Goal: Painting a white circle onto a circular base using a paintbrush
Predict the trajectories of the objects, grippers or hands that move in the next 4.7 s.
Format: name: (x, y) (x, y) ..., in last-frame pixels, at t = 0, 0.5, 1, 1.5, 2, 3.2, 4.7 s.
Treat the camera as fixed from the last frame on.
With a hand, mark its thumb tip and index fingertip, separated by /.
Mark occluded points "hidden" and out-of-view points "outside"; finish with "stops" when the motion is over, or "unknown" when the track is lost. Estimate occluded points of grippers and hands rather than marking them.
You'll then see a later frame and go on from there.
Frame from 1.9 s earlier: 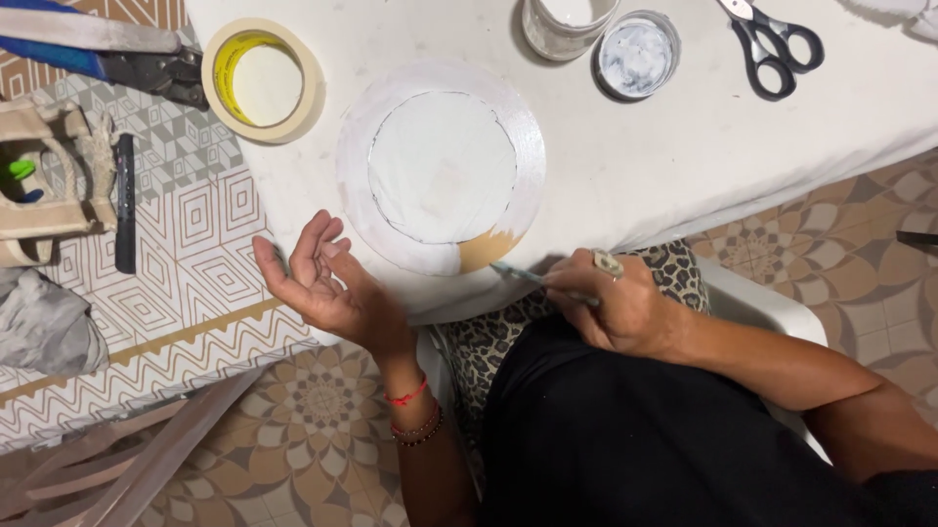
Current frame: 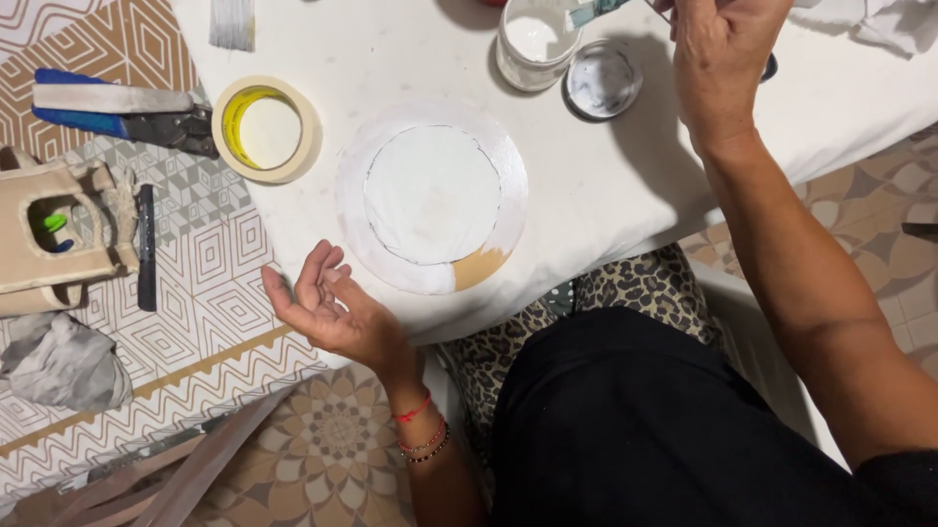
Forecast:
teal paintbrush: (613, 3) (616, 6) (619, 8) (662, 26) (520, 273) (527, 282) (568, 192)
left hand: (327, 274)/(266, 270) (328, 275)/(269, 271) (329, 275)/(269, 271) (331, 278)/(268, 269) (329, 274)/(271, 268) (326, 277)/(268, 271) (335, 273)/(266, 251)

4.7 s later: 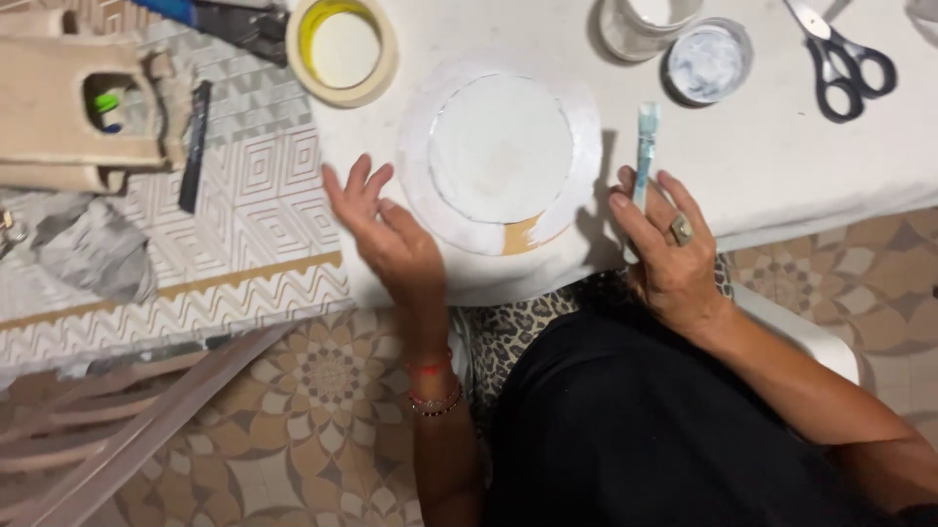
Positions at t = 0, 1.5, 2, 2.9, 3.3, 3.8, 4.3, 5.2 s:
white painted circular base: (500, 149) (486, 201) (495, 189) stops
teal paintbrush: (642, 173) (641, 145) (678, 178) (594, 257) (620, 236) (624, 234) (660, 167) (639, 170)
left hand: (386, 208)/(323, 170) (326, 271)/(419, 189) (361, 275)/(433, 184) (385, 271)/(436, 188) (383, 269)/(434, 186) (386, 269)/(437, 187) stops
right hand: (624, 236)/(612, 194) (617, 217)/(616, 162) (694, 215)/(681, 178) (604, 291)/(603, 277) (650, 228)/(644, 229) (643, 251)/(641, 247) (698, 162)/(681, 170) (666, 191)/(662, 191)

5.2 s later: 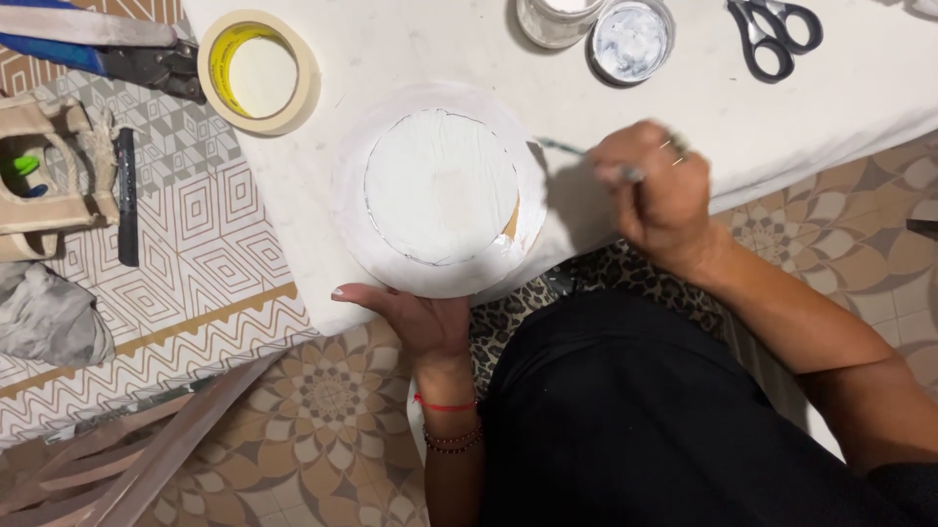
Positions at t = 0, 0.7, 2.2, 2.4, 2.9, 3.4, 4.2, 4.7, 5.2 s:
white painted circular base: (441, 187) (439, 187) (439, 187) (441, 187) (441, 188) (441, 188) (441, 187) (441, 186) (413, 188)
teal paintbrush: (583, 155) (530, 258) (549, 283) (572, 236) (571, 244) (595, 126) (591, 127) (578, 266) (585, 123)
left hand: (345, 296)/(387, 204) (345, 287)/(375, 206) (340, 288)/(367, 207) (339, 288)/(372, 206) (341, 292)/(377, 207) (344, 292)/(390, 203) (345, 290)/(380, 205) (340, 289)/(373, 207) (330, 299)/(389, 197)
right hand: (612, 174)/(610, 174) (532, 273)/(537, 278) (573, 304)/(569, 296) (599, 233)/(594, 231) (586, 250)/(589, 250) (627, 111)/(609, 119) (615, 119)/(605, 124) (607, 272)/(599, 264) (625, 126)/(603, 124)

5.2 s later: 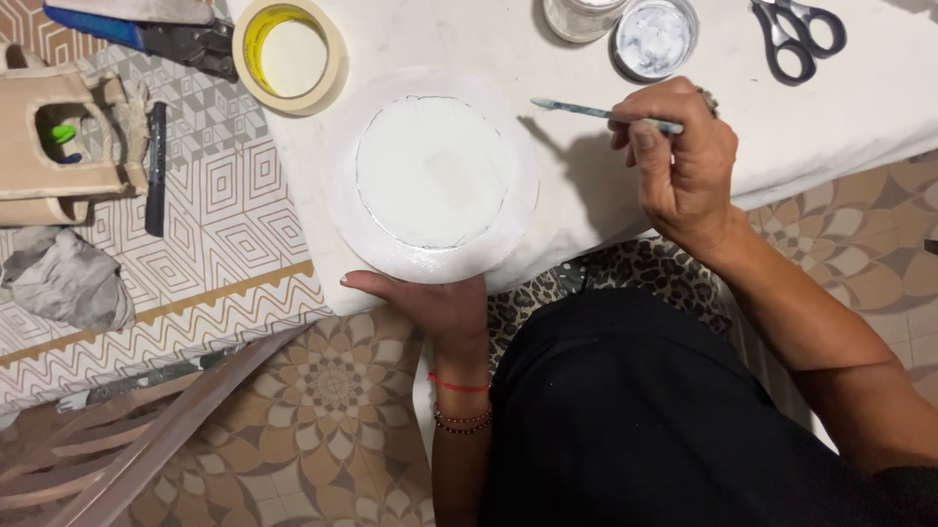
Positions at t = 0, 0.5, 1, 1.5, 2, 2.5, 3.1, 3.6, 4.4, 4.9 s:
white painted circular base: (432, 173) (441, 175) (439, 177) (437, 179) (441, 174) (441, 173) (446, 177) (446, 180) (457, 191) (479, 204)
teal paintbrush: (605, 114) (577, 224) (610, 117) (605, 177) (562, 241) (588, 131) (580, 134) (589, 186) (614, 156) (704, 67)
left hand: (346, 276)/(409, 181) (353, 280)/(403, 208) (356, 275)/(396, 205) (353, 280)/(403, 200) (367, 268)/(415, 209) (366, 270)/(403, 212) (360, 259)/(404, 190) (359, 264)/(404, 188) (338, 307)/(388, 204) (351, 273)/(414, 191)
right hand: (645, 118)/(623, 115) (592, 239)/(588, 225) (646, 108)/(630, 113) (640, 162)/(623, 171) (579, 253)/(580, 248) (617, 130)/(606, 134) (605, 101)/(591, 120) (617, 169)/(606, 193) (649, 162)/(630, 150) (734, 79)/(703, 65)

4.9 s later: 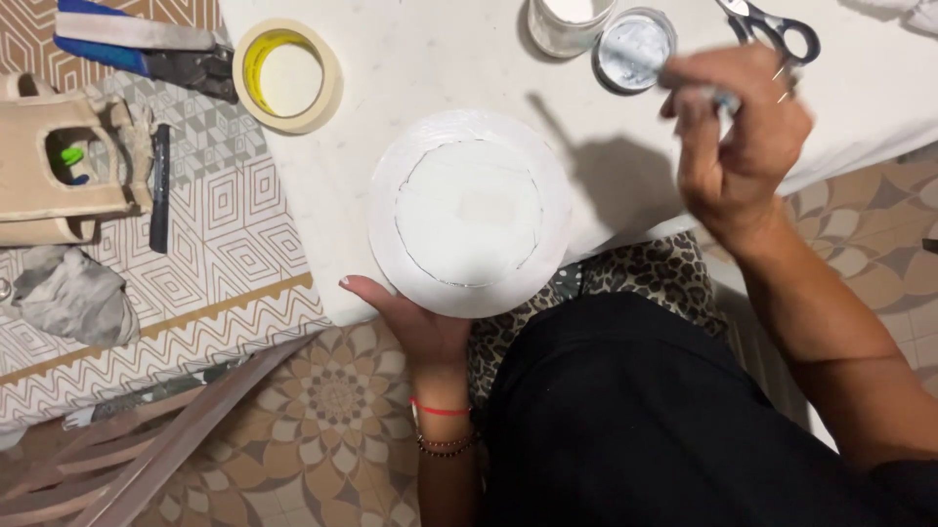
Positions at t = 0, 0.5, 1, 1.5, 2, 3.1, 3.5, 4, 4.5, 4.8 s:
white painted circular base: (469, 212) (422, 161) (415, 167) (415, 165) (424, 171) (435, 177) (430, 174) (427, 170) stops
teal paintbrush: (674, 76) (681, 3) (607, 128) (549, 237) (550, 95) (586, 174) (563, 150) (499, 274) (593, 124) (532, 255)
left hand: (346, 283)/(406, 202) (339, 291)/(399, 182) (327, 279)/(389, 179) (305, 258)/(387, 175) (313, 256)/(384, 169) (320, 265)/(394, 184) (324, 272)/(386, 182) (329, 256)/(384, 179) (329, 265)/(385, 178) (333, 266)/(406, 174)
right hand: (703, 87)/(673, 74) outside/(698, 19) (659, 133)/(629, 139) (581, 250)/(567, 239) (575, 82)/(561, 84) (621, 194)/(600, 175) (580, 178)/(577, 153) (508, 314)/(511, 306) (629, 125)/(609, 122) (555, 275)/(545, 261)

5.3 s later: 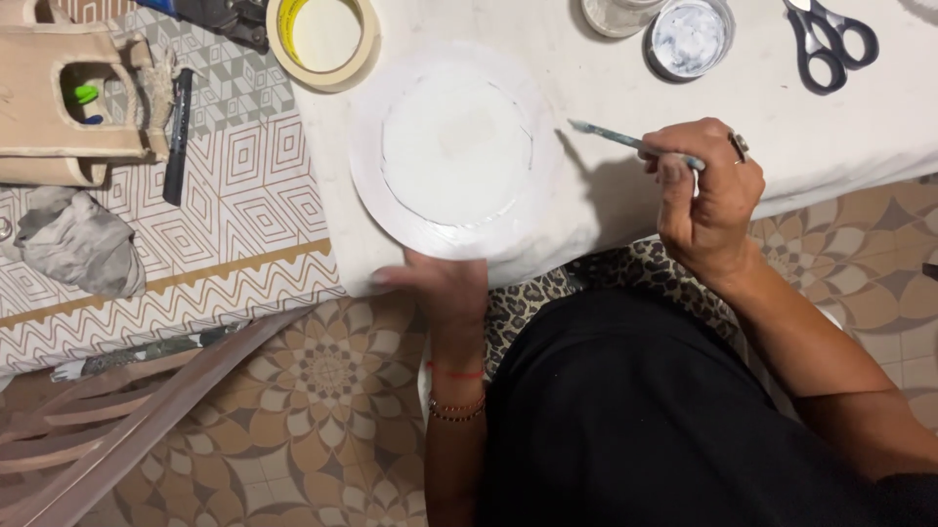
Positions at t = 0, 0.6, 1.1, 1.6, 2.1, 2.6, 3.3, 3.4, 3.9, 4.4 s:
white painted circular base: (456, 151) (467, 171) (464, 169) (472, 181) (489, 215) (490, 212) (474, 158) (472, 154) (490, 185) (501, 180)
teal paintbrush: (635, 143) (582, 254) (626, 127) (616, 184) (585, 56) (623, 190) (607, 175) (589, 225) (668, 144) (645, 132)
left hand: (369, 264)/(396, 198) (354, 252)/(404, 181) (355, 247)/(426, 168) (351, 239)/(411, 170) (348, 255)/(415, 184) (345, 250)/(412, 178) (368, 229)/(410, 179) (385, 235)/(427, 176) (344, 260)/(423, 169) (373, 229)/(438, 159)
right hand: (668, 159)/(645, 146) (608, 274)/(595, 257) (668, 117)/(646, 119) (652, 154)/(629, 166) (601, 27)/(588, 35) (647, 180)/(647, 190) (627, 188)/(625, 180) (605, 237)/(601, 231) (715, 144)/(688, 140) (681, 150)/(663, 134)

